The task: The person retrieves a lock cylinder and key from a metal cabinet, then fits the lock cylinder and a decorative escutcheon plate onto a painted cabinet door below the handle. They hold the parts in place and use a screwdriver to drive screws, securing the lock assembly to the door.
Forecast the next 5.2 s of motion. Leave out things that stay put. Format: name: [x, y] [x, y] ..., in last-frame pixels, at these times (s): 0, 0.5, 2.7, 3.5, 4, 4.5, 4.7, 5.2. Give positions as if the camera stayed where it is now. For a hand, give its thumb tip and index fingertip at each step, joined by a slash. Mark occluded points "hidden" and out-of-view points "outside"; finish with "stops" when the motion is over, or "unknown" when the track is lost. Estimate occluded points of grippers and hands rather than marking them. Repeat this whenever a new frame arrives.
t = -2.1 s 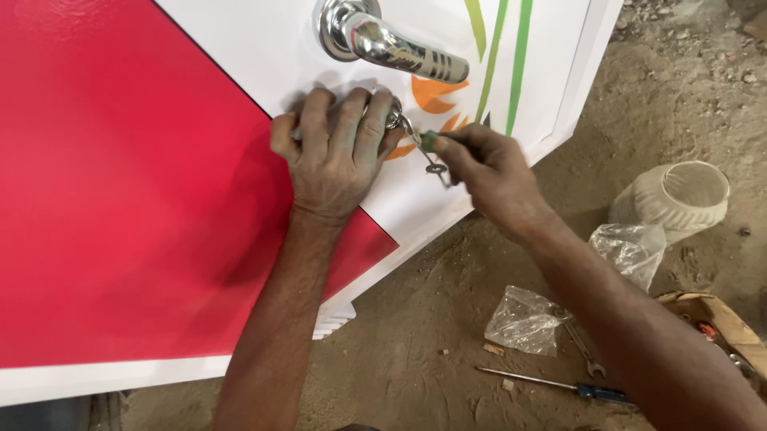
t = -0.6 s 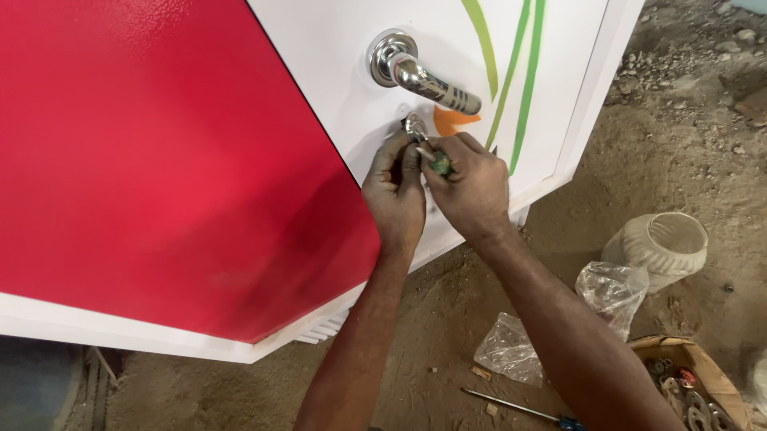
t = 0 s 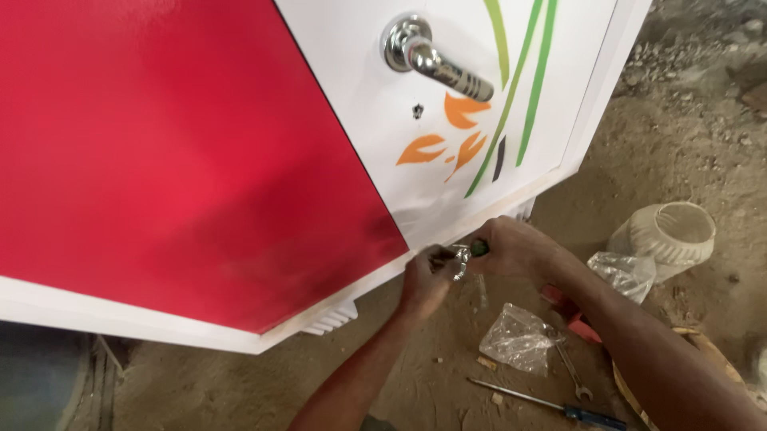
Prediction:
short green-handled screwdriver: [478, 248] [471, 169] hidden [444, 140] [447, 132] [450, 133] [441, 135] hidden
oval chrome escutcheon plate: [460, 261] hidden [485, 294] stops
pair of metal keys: [477, 278] [478, 309] [473, 314] stops
chrome lever door handle: [441, 68] [441, 68] [473, 84] [468, 78] [473, 82] [476, 79] [481, 80] [484, 84]
left hand: [468, 249]/[463, 250] [482, 273]/[448, 237] [475, 51]/[457, 47] [473, 76]/[447, 70] [477, 72]/[434, 81] [476, 68]/[440, 80] [464, 53]/[449, 60] [499, 79]/[467, 66]
right hand: [459, 263]/[464, 260] [465, 189]/[460, 172] [428, 103]/[433, 83] [437, 142]/[443, 121] [441, 139]/[444, 122] [439, 128]/[443, 114] [430, 114]/[433, 104] [440, 110]/[438, 103]

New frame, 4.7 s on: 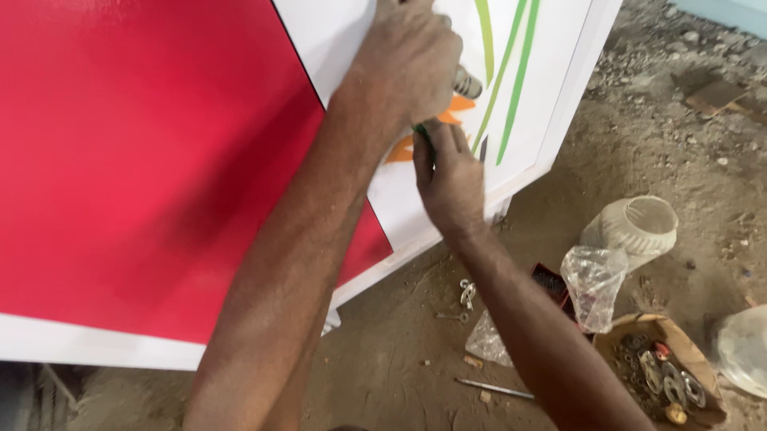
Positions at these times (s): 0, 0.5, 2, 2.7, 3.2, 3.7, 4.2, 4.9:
short green-handled screwdriver: [424, 136] hidden [422, 136] [432, 136] [440, 136] [425, 136] [435, 133] [449, 130]
chrome lever door handle: [463, 81] [468, 86] [458, 90] [459, 90] [464, 94] [467, 88] [466, 87] [477, 89]
left hand: [445, 55]/[431, 61] [481, 80]/[449, 67] [443, 81]/[450, 89] [458, 96]/[442, 81] [463, 97]/[432, 89] [461, 88]/[440, 89] [451, 79]/[445, 78] [471, 80]/[452, 73]
right hand: [413, 115]/[415, 105] [422, 111]/[421, 104] [419, 143]/[418, 133] [419, 132]/[425, 128] [427, 134]/[431, 130] [430, 124]/[425, 128] [420, 115]/[426, 122] [443, 110]/[440, 120]

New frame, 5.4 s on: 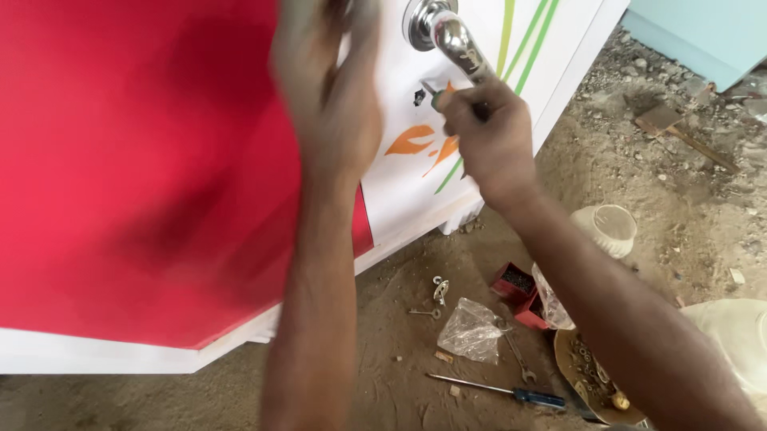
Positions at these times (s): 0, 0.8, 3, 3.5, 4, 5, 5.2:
short green-handled screwdriver: [443, 102] [450, 99] [447, 101] [462, 279] [470, 369] stops
oval chrome escutcheon plate: [441, 291] [441, 291] [441, 291] [441, 291] [441, 291] [463, 248] [459, 252]
pair of metal keys: [429, 311] [429, 311] [429, 311] [429, 311] [429, 311] [446, 293] [429, 282]
left hand: outside [397, 103]/[386, 77] [388, 100]/[392, 72] [354, 128]/[344, 143] unknown
right hand: [446, 86]/[452, 86] [459, 119]/[465, 93] [423, 96]/[435, 86] unknown

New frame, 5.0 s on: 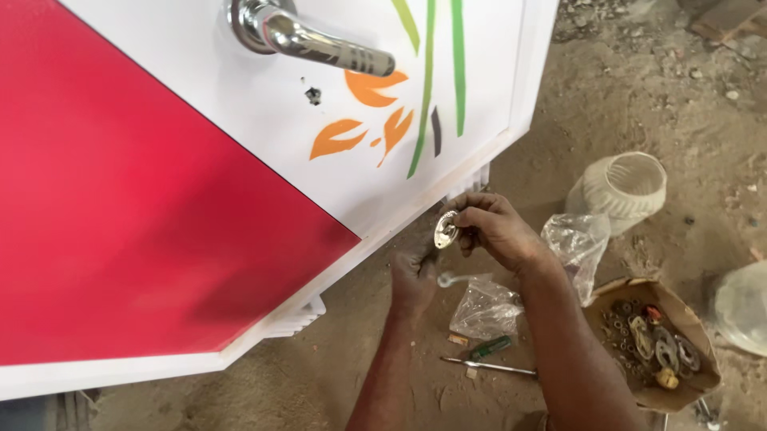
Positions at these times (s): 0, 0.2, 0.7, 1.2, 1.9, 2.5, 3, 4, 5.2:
oval chrome escutcheon plate: [446, 230] [441, 236] [417, 246] [413, 226] [400, 204] [428, 195] [415, 219] [395, 258] [352, 209]
pair of metal keys: [446, 275] [420, 268] hidden hidden [410, 284] stops
left hand: [442, 236]/[455, 224] [427, 246]/[439, 215] [403, 251]/[417, 233] [407, 237]/[395, 203] [385, 211]/[394, 187] [417, 205]/[423, 196] [373, 202]/[377, 194] [390, 270]/[375, 245] [351, 219]/[351, 204]
right hand: [447, 210]/[435, 205] [442, 218]/[433, 216] [420, 222]/[404, 224] [410, 198]/[405, 190] [420, 198]/[415, 206] [443, 193]/[424, 188] unknown

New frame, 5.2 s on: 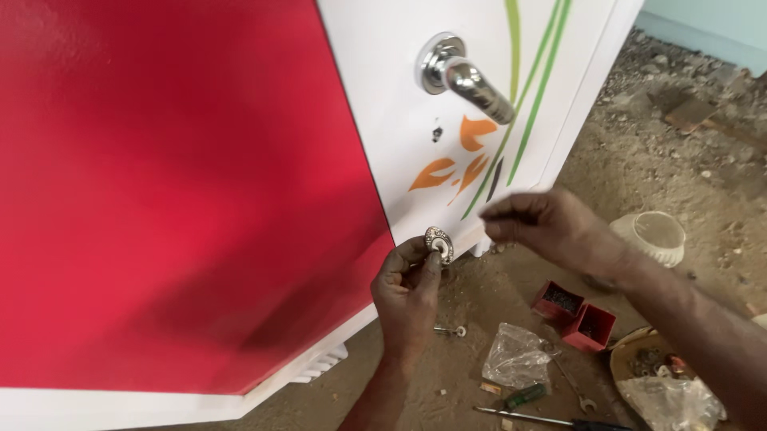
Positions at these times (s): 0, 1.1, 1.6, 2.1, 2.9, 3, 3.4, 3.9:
oval chrome escutcheon plate: [439, 245] [395, 166] [405, 189] [412, 166] [429, 142] [428, 139] [436, 130] [438, 129]
chrome lever door handle: [475, 89] [461, 95] [482, 91] [492, 58] stops
small metal screw: hidden [552, 77] [490, 126] [449, 158] [435, 133] [431, 130] [436, 124] [437, 122]
left hand: [435, 255]/[432, 241] [391, 168]/[386, 156] [400, 194]/[395, 184] [407, 176]/[402, 164] [428, 161]/[426, 145] [427, 154]/[425, 138] [432, 149]/[427, 132] [434, 148]/[429, 132]
right hand: [502, 237]/[492, 228] [551, 44]/[546, 36] [550, 45]/[547, 40] [457, 163]/[453, 155] [439, 133]/[441, 119] [434, 131]/[436, 115] [437, 123]/[439, 112] [443, 125]/[444, 118]

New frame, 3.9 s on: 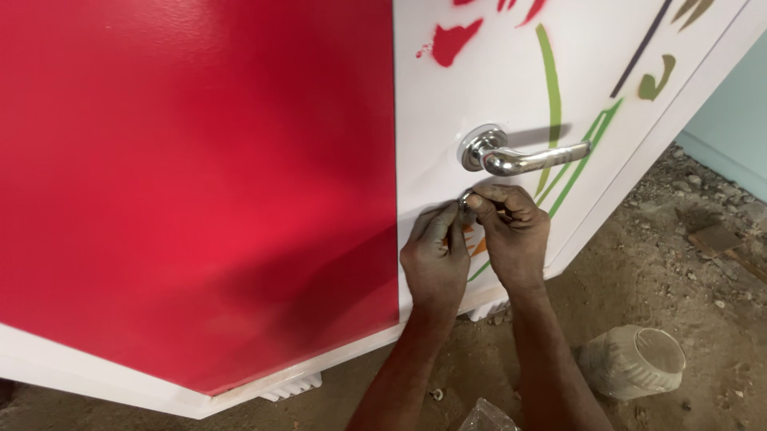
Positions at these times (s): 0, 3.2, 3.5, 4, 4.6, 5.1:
oval chrome escutcheon plate: [466, 201] hidden [452, 207] [453, 195] stops
long green-handled screwdriver: hidden outside outside [512, 263] [497, 260] [496, 256]
left hand: [458, 217]/[457, 202] [399, 239]/[404, 233] [418, 222]/[433, 218] [462, 206]/[465, 194] [460, 201]/[459, 190] [460, 194]/[462, 186]
right hand: [472, 200]/[474, 193] outside outside/[628, 412] [523, 299]/[525, 265] [506, 297]/[508, 264] [509, 293]/[507, 257]

